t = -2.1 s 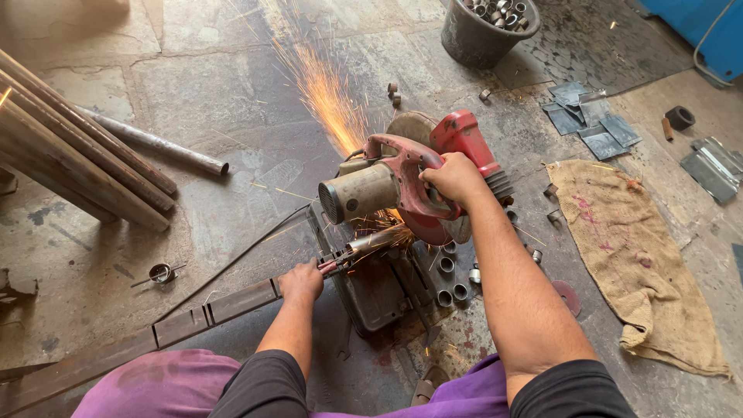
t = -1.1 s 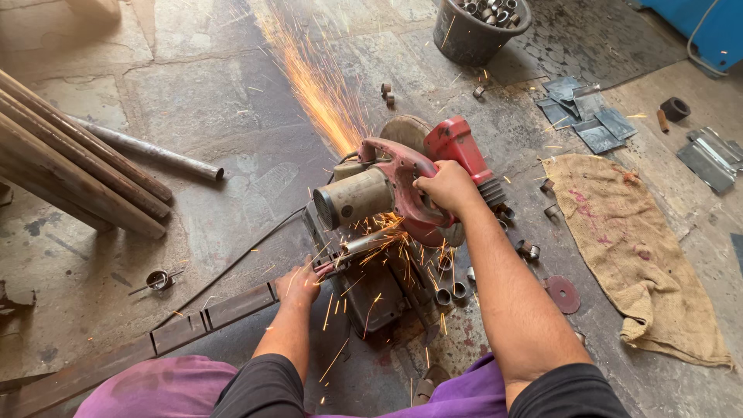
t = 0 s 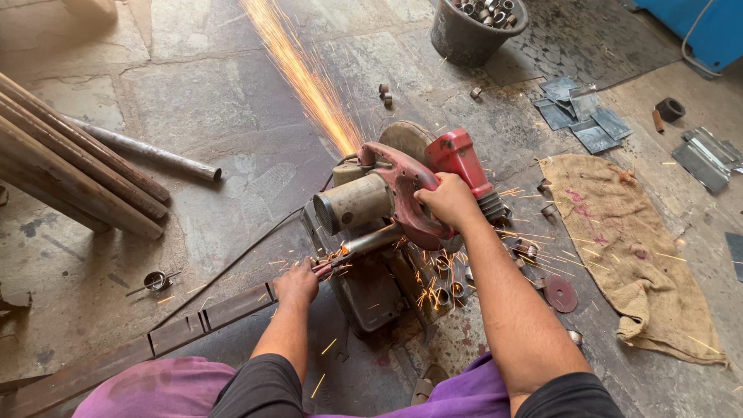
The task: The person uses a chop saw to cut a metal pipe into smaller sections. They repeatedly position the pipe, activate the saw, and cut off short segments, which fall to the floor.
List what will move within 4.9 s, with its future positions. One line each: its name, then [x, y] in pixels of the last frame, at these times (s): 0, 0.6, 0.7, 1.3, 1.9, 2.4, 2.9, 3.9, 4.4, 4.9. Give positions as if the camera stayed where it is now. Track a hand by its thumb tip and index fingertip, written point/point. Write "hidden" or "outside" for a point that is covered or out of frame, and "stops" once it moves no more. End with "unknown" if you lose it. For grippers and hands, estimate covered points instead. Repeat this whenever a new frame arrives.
red chop saw: [399, 197] [401, 199] [401, 199] [401, 201] [401, 203] [401, 204] [402, 205] [403, 208] [398, 186] [393, 179]
right hand: [418, 196]/[428, 193] [419, 201]/[429, 198] [419, 202]/[429, 199] [419, 206]/[428, 200] [421, 211]/[430, 204] [422, 212]/[430, 206] [423, 215]/[431, 208] [426, 219]/[434, 208] [413, 173]/[418, 174] [405, 157]/[415, 159]

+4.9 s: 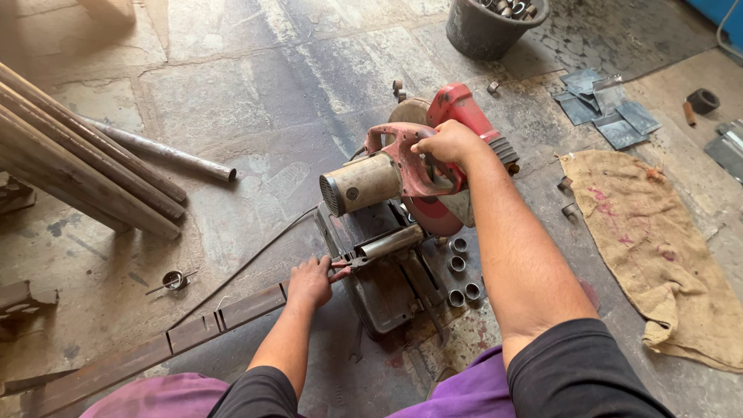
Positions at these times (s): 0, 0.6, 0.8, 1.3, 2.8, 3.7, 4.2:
left hand: [324, 279]/[326, 265] [324, 276]/[323, 261] [319, 286]/[321, 274] [326, 280]/[325, 270] [339, 268]/[335, 265] stops
right hand: [416, 152]/[426, 154] [411, 152]/[419, 156] [412, 153]/[420, 157] [410, 153]/[417, 157] [418, 169]/[423, 173] [423, 178]/[425, 167] [423, 179]/[425, 169]

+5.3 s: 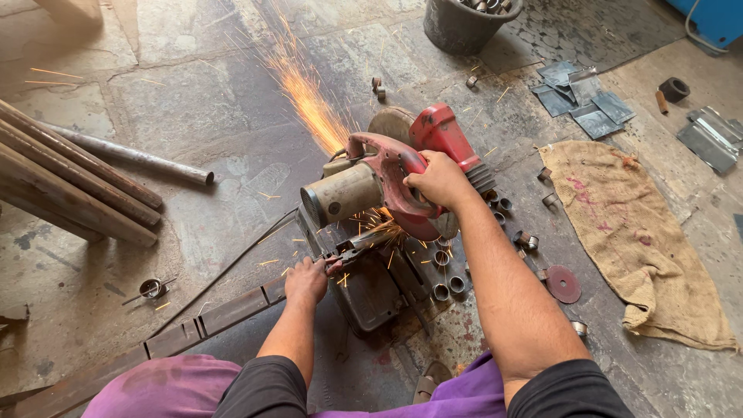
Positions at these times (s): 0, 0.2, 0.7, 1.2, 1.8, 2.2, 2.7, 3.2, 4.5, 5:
red chop saw: [387, 188] [387, 190] [388, 190] [390, 193] [391, 197] [391, 197] [390, 199] stops
right hand: [407, 182]/[411, 172] [407, 184]/[411, 174] [409, 187]/[411, 175] [413, 194]/[411, 178] [413, 202]/[415, 181] [413, 204]/[415, 183] [413, 209]/[416, 187] [415, 214]/[420, 190] [416, 219]/[419, 197] [417, 219]/[420, 197]

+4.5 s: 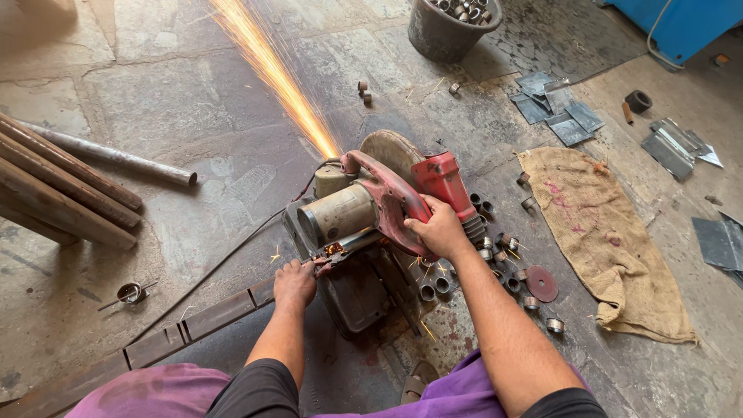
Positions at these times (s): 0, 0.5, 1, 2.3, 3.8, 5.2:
red chop saw: [383, 207] [383, 207] [384, 208] [373, 185] [374, 191] [376, 191]
left hand: [308, 273]/[308, 269] [310, 273]/[309, 270] [310, 272]/[309, 269] [320, 282]/[314, 264] [341, 269]/[320, 261] [342, 267]/[321, 258]
right hand: [406, 222]/[409, 201] [408, 223]/[410, 200] [408, 223]/[411, 201] [385, 165]/[389, 164] [394, 180]/[397, 178] [395, 182]/[400, 180]

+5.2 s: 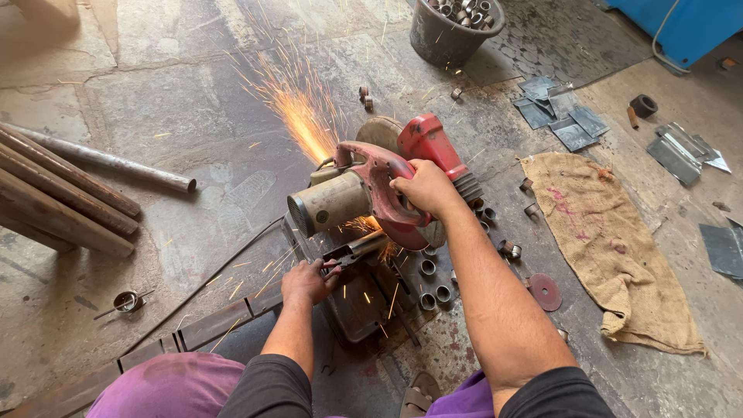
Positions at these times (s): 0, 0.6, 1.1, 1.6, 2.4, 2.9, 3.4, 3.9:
red chop saw: [374, 195] [374, 197] [374, 198] [375, 200] [377, 203] [378, 205] [378, 208] [378, 212]
right hand: [393, 185]/[398, 184] [394, 188]/[400, 187] [395, 191]/[401, 189] [396, 196]/[402, 193] [399, 204]/[403, 196] [399, 209]/[404, 199] [401, 215]/[406, 203] [401, 220]/[406, 207]

